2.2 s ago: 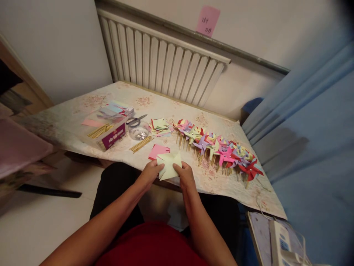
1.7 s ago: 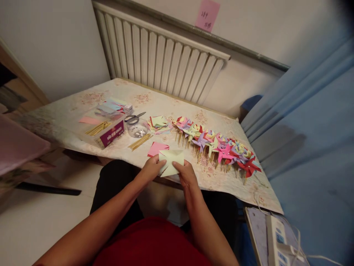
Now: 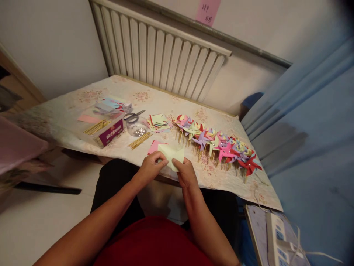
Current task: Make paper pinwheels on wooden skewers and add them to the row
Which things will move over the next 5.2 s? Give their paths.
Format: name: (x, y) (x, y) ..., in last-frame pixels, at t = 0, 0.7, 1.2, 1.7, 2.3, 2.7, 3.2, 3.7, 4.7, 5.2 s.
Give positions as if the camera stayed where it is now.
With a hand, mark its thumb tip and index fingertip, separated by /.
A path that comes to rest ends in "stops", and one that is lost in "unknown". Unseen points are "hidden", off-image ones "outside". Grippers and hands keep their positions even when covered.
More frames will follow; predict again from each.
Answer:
left hand: (168, 161)/(165, 163) (169, 161)/(166, 163) (167, 157)/(163, 156) (171, 159)/(171, 157) (168, 155)/(166, 150) (169, 157)/(168, 152) (165, 154)/(164, 150) (168, 157)/(168, 154) (170, 158)/(170, 155) (170, 159)/(170, 155)
right hand: (173, 159)/(171, 155) (172, 160)/(171, 157) (172, 158)/(173, 153) (172, 156)/(173, 151) (169, 157)/(170, 153) (169, 157)/(171, 152) (179, 163)/(180, 159) (175, 166)/(173, 164) (174, 161)/(175, 166) (174, 162)/(175, 167)

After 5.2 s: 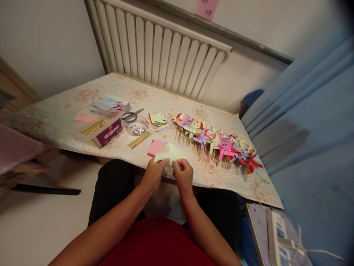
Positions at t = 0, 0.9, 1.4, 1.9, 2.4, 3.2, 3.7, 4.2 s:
pale green pinwheel paper: (170, 157) (170, 157) (170, 156) (172, 163) (175, 167) (178, 157) (176, 156) (171, 155)
left hand: (170, 159)/(170, 155) (170, 160)/(170, 155) (171, 160)/(170, 156) (172, 165)/(173, 161) (173, 168)/(175, 168) (169, 157)/(172, 157) (176, 157)/(175, 158) (171, 155)/(170, 157)
right hand: (174, 162)/(175, 167) (174, 163)/(175, 168) (175, 162)/(176, 165) (179, 161)/(177, 162) (175, 168)/(173, 163) (178, 156)/(177, 152) (175, 156)/(176, 151) (186, 161)/(185, 160)

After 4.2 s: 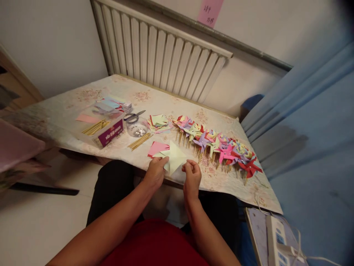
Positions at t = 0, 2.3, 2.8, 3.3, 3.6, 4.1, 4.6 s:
pale green pinwheel paper: (172, 157) (175, 158) (175, 161) (175, 171) (176, 174) (175, 176) (176, 166)
right hand: (186, 163)/(186, 162) (177, 162)/(176, 167) (189, 159)/(190, 157) (183, 166)/(181, 160) (178, 172)/(177, 169) (177, 172)/(180, 176) (179, 164)/(179, 166)

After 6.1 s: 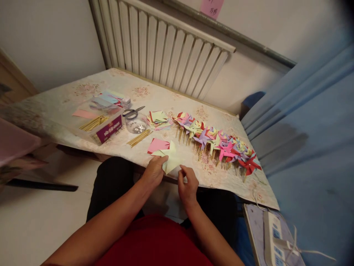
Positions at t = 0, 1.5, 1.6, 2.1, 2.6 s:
right hand: (182, 172)/(179, 165) (175, 165)/(176, 167) stops

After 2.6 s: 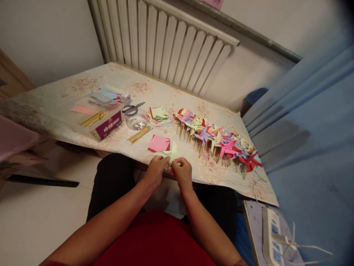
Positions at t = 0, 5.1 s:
pale green pinwheel paper: (172, 155) (163, 125)
left hand: (172, 157)/(168, 160) (162, 125)/(161, 128)
right hand: (173, 163)/(174, 165) (177, 155)/(175, 157)

